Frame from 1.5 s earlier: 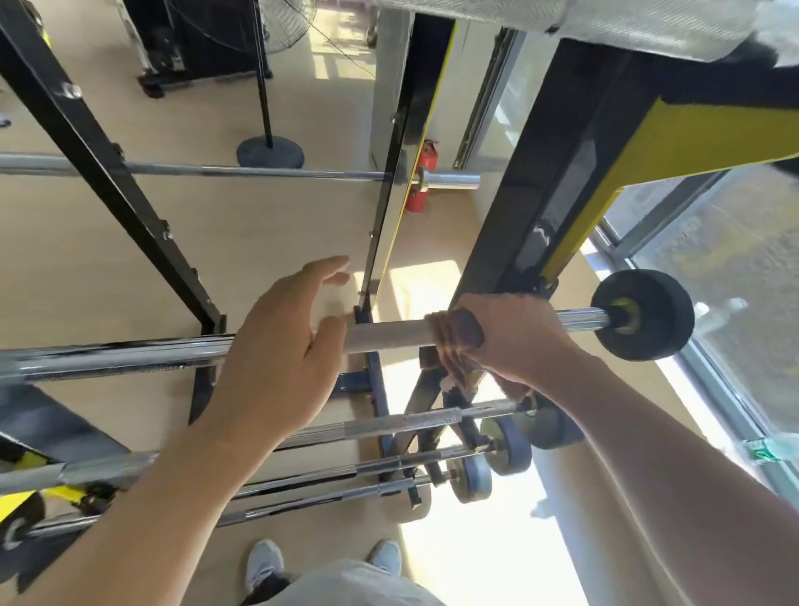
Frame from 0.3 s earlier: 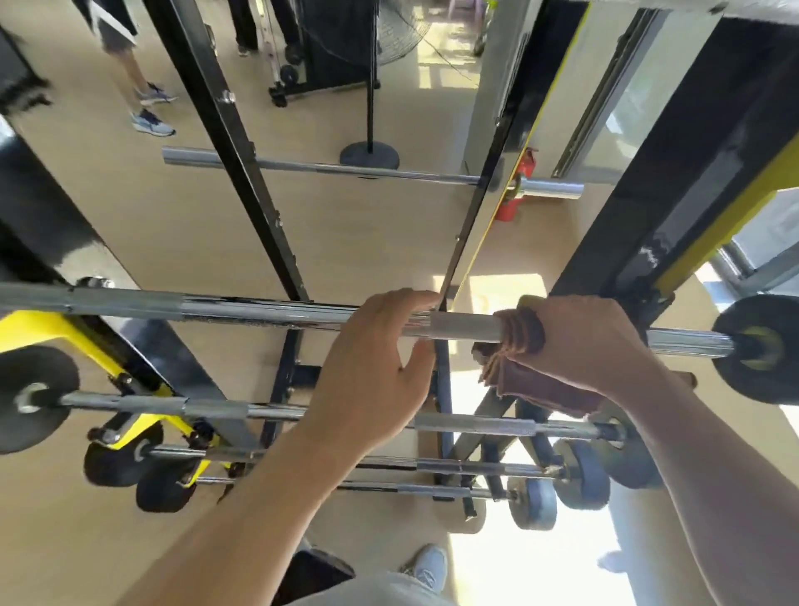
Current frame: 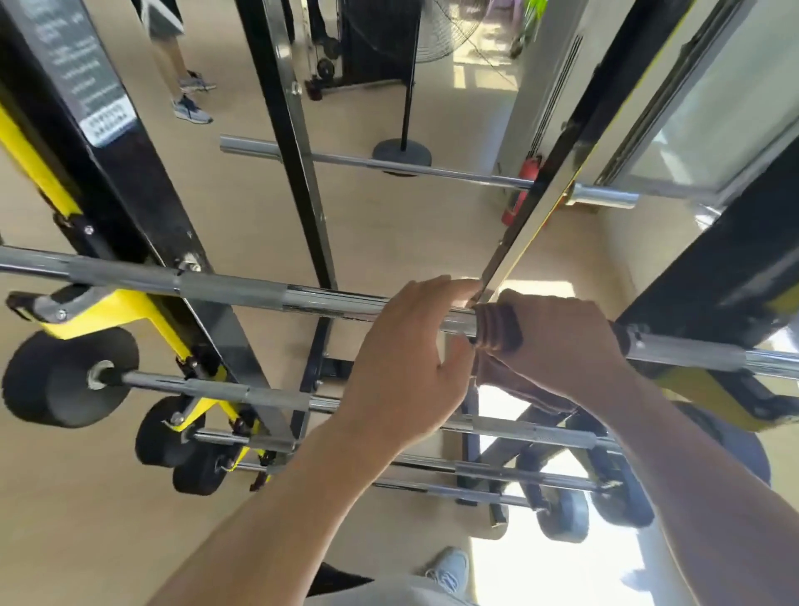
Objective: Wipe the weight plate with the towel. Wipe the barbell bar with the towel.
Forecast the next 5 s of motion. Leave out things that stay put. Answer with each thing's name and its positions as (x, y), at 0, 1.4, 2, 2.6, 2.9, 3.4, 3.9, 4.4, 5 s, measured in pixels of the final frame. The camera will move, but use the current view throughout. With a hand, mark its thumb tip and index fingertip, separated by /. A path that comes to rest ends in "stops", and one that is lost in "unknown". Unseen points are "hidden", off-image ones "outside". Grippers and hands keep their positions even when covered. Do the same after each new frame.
brown towel: (502, 344) (263, 314) (105, 291) outside outside outside outside outside outside
left hand: (460, 334)/(476, 282) (20, 238)/(41, 208) (4, 220)/(25, 218) outside outside outside outside outside outside/(30, 196)
right hand: (485, 332)/(508, 325) (240, 300)/(277, 294) (83, 227)/(160, 253) outside outside outside outside/(7, 287) outside/(12, 302) outside/(3, 241)

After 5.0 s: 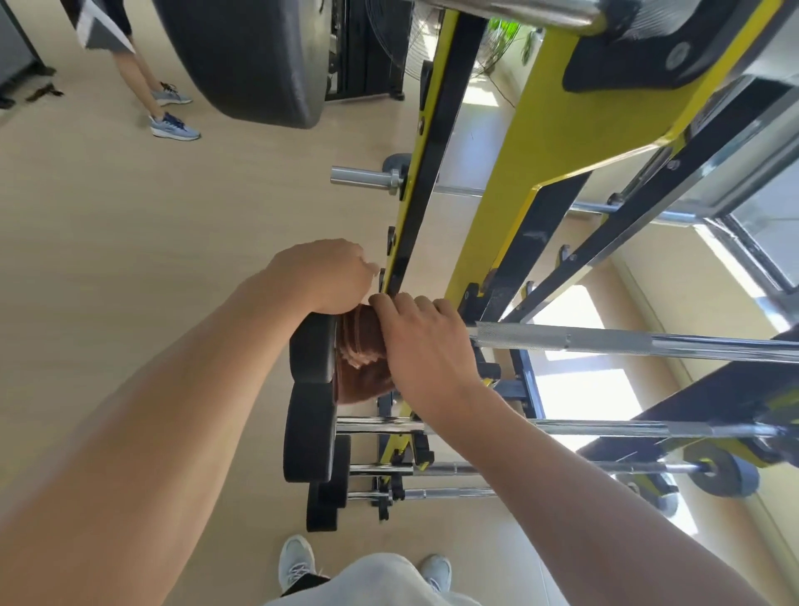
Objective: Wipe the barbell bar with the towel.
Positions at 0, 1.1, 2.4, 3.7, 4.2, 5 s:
brown towel: (363, 350) (613, 343) (485, 345) (611, 346) (502, 343) (484, 335)
left hand: (367, 262)/(361, 259) (641, 279)/(646, 278) (494, 281)/(484, 279) (499, 280)/(485, 284) (495, 285)/(485, 287) (488, 288)/(487, 290)
right hand: (394, 329)/(385, 309) (608, 374)/(598, 367) (483, 336)/(496, 327) (593, 349)/(615, 338) (508, 346)/(509, 321) (483, 334)/(491, 318)

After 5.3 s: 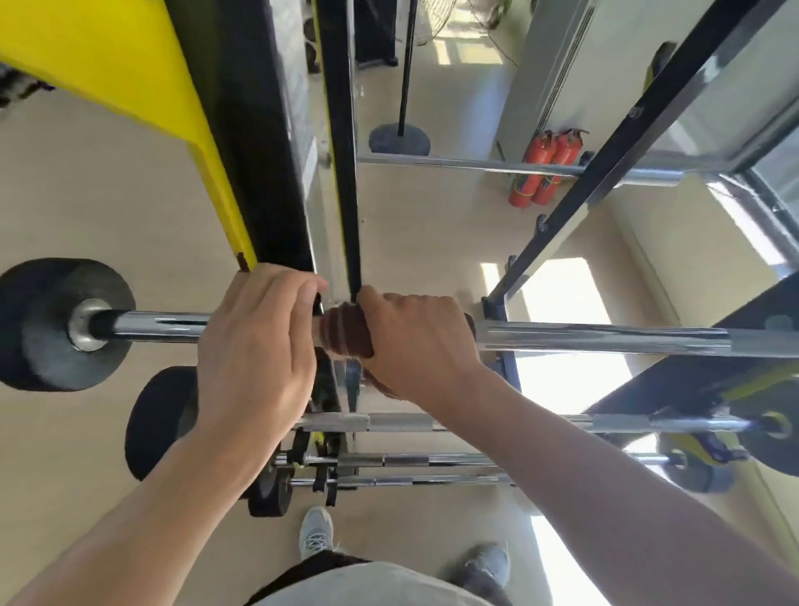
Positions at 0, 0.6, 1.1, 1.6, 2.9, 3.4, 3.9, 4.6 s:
brown towel: (348, 332) (729, 351) (726, 342) outside outside outside (796, 344) (752, 357)
left hand: (310, 281)/(315, 284) (774, 259)/(710, 261) (741, 265)/(687, 286) (726, 272)/(666, 286) (697, 272)/(677, 291) outside/(782, 273) outside (758, 351)/(735, 334)
right hand: (363, 340)/(366, 309) (734, 346)/(739, 325) (733, 351)/(735, 329) outside outside outside outside outside

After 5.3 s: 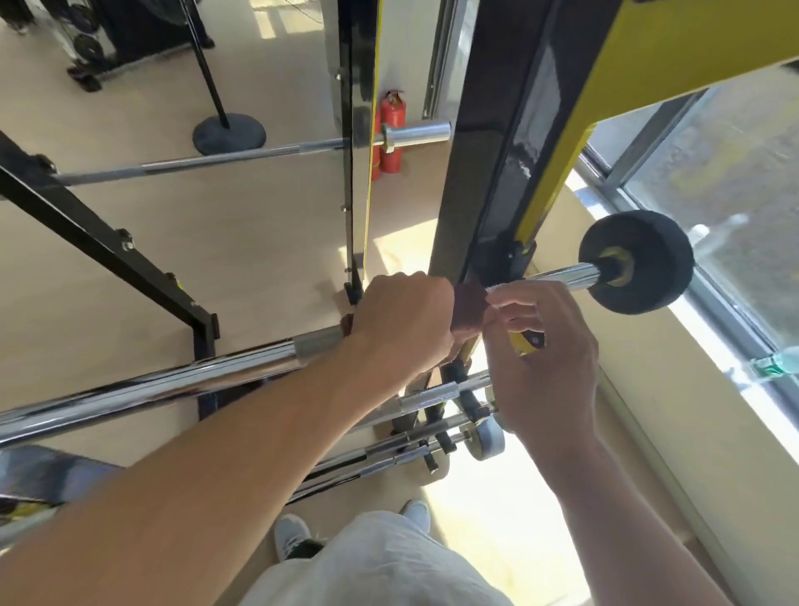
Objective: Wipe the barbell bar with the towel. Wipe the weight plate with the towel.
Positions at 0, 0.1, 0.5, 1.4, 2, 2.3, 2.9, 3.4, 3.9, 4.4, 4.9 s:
brown towel: (459, 315) (434, 316) (287, 382) (431, 460) (529, 439) (539, 395) (488, 402) (471, 396) (505, 411) (492, 378) (459, 442)
left hand: (450, 314)/(436, 299) (422, 319)/(409, 299) (308, 344)/(287, 326) (405, 461)/(415, 421) (512, 440)/(488, 429) (529, 394)/(499, 396) (466, 442)/(445, 380) (464, 447)/(443, 385) (472, 442)/(443, 380) (489, 413)/(453, 382) (458, 430)/(446, 419)
right hand: (491, 313)/(492, 296) (461, 312)/(460, 298) (360, 349)/(373, 353) (416, 482)/(419, 456) (558, 438)/(551, 442) (569, 402)/(564, 409) (474, 392)/(472, 369) (472, 387)/(472, 377) (485, 399)/(481, 394) (496, 381)/(485, 371) (493, 485)/(484, 468)

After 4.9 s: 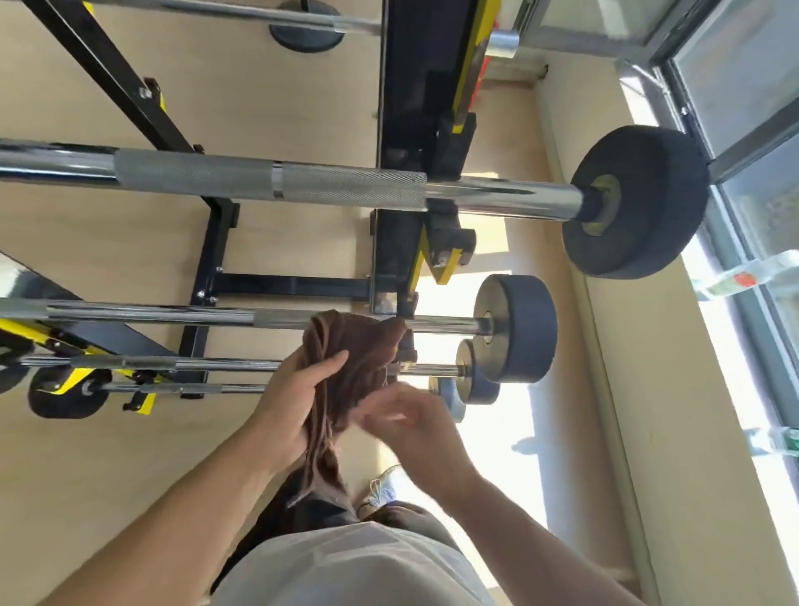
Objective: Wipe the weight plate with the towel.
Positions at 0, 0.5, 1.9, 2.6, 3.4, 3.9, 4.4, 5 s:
brown towel: (350, 369) (260, 355) (298, 323) (17, 313) (86, 318) (336, 326) (236, 320) (339, 323)
left hand: (348, 353)/(351, 343) (244, 325)/(238, 307) (198, 356)/(180, 279) outside (6, 352)/outside (216, 364)/(194, 305) (157, 400)/(124, 347) (238, 377)/(217, 292)
right hand: (349, 418)/(356, 401) (294, 354)/(315, 374) (299, 333)/(309, 316) (32, 319)/(36, 305) (97, 326)/(99, 306) (340, 324)/(352, 329) (235, 331)/(245, 317) (361, 329)/(354, 318)

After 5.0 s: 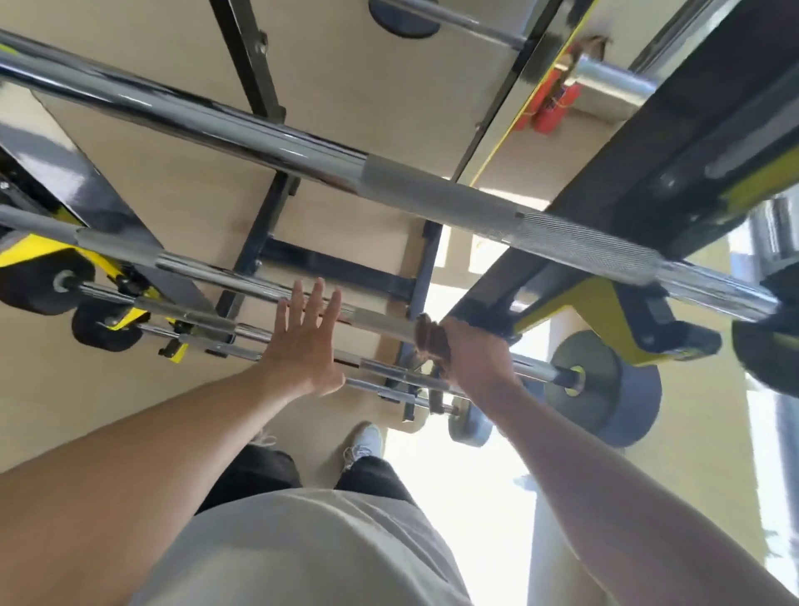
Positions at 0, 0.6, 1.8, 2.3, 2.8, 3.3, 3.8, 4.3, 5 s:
brown towel: (432, 340) (430, 339) (422, 345) (376, 324) (439, 350) (302, 310) (71, 245) (74, 240) (58, 238)
left hand: (329, 371)/(333, 284) (342, 383)/(338, 287) (347, 386)/(339, 286) (347, 388)/(338, 285) (341, 358)/(319, 302) (174, 376)/(151, 341) outside outside outside
right hand: (453, 352)/(449, 339) (446, 351)/(447, 335) (437, 349)/(437, 329) (396, 339)/(397, 315) (448, 366)/(442, 331) (313, 326)/(304, 291) (70, 262)/(77, 218) (63, 258)/(89, 230) (41, 243)/(37, 206)

